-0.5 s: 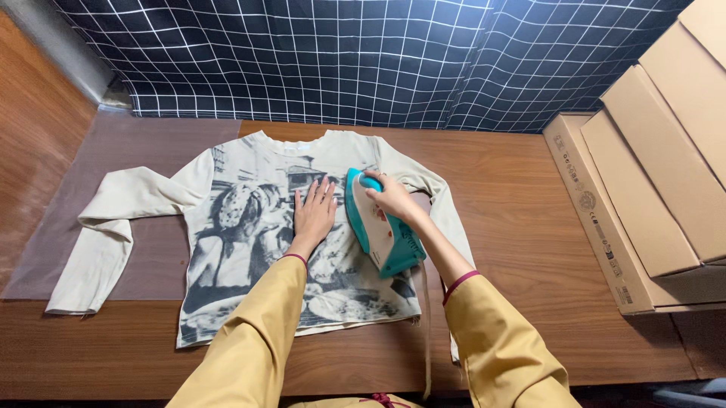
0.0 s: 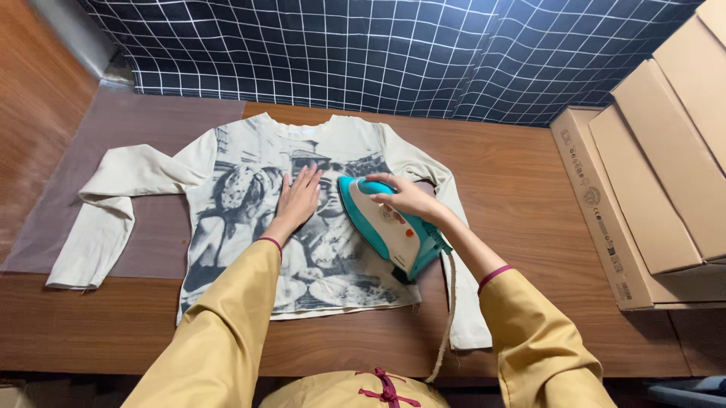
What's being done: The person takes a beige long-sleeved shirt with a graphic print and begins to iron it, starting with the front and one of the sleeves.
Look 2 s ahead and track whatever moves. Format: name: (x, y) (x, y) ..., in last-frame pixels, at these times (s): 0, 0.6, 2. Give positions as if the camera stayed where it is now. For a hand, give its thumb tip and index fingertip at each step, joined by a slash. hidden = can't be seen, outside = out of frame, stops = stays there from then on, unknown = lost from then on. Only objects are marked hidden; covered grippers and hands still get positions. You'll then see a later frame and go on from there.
teal and white steam iron: (388, 227) (384, 232) (388, 254)
left hand: (319, 188)/(321, 172) (319, 186)/(319, 171) (374, 191)/(371, 171)
right hand: (374, 199)/(364, 180) (374, 219)/(359, 197) (387, 255)/(359, 237)

